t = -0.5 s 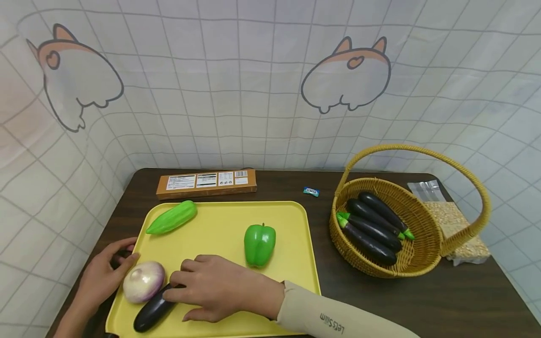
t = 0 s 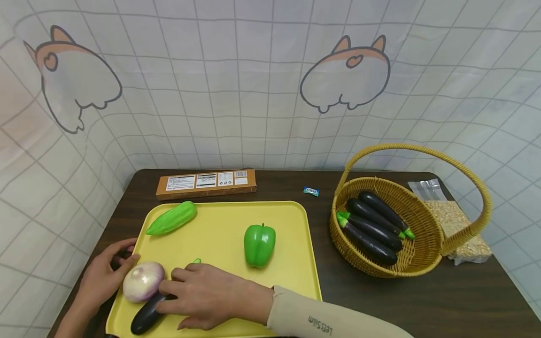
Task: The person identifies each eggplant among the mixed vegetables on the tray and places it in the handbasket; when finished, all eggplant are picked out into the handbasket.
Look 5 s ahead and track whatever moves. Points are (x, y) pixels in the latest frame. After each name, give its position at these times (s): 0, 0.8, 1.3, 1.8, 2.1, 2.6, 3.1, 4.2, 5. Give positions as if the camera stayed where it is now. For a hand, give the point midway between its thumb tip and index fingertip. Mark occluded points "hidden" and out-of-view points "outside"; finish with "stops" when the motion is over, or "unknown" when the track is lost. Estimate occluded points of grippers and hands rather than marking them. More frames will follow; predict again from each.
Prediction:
dark purple eggplant: (161, 301) (160, 301) (175, 306) (196, 304) (208, 296) (238, 261) (299, 217) (382, 199) (376, 210)
right hand: (172, 312) (156, 310) (166, 309) (184, 305) (196, 298) (225, 264) (277, 217) (359, 191) (359, 205)

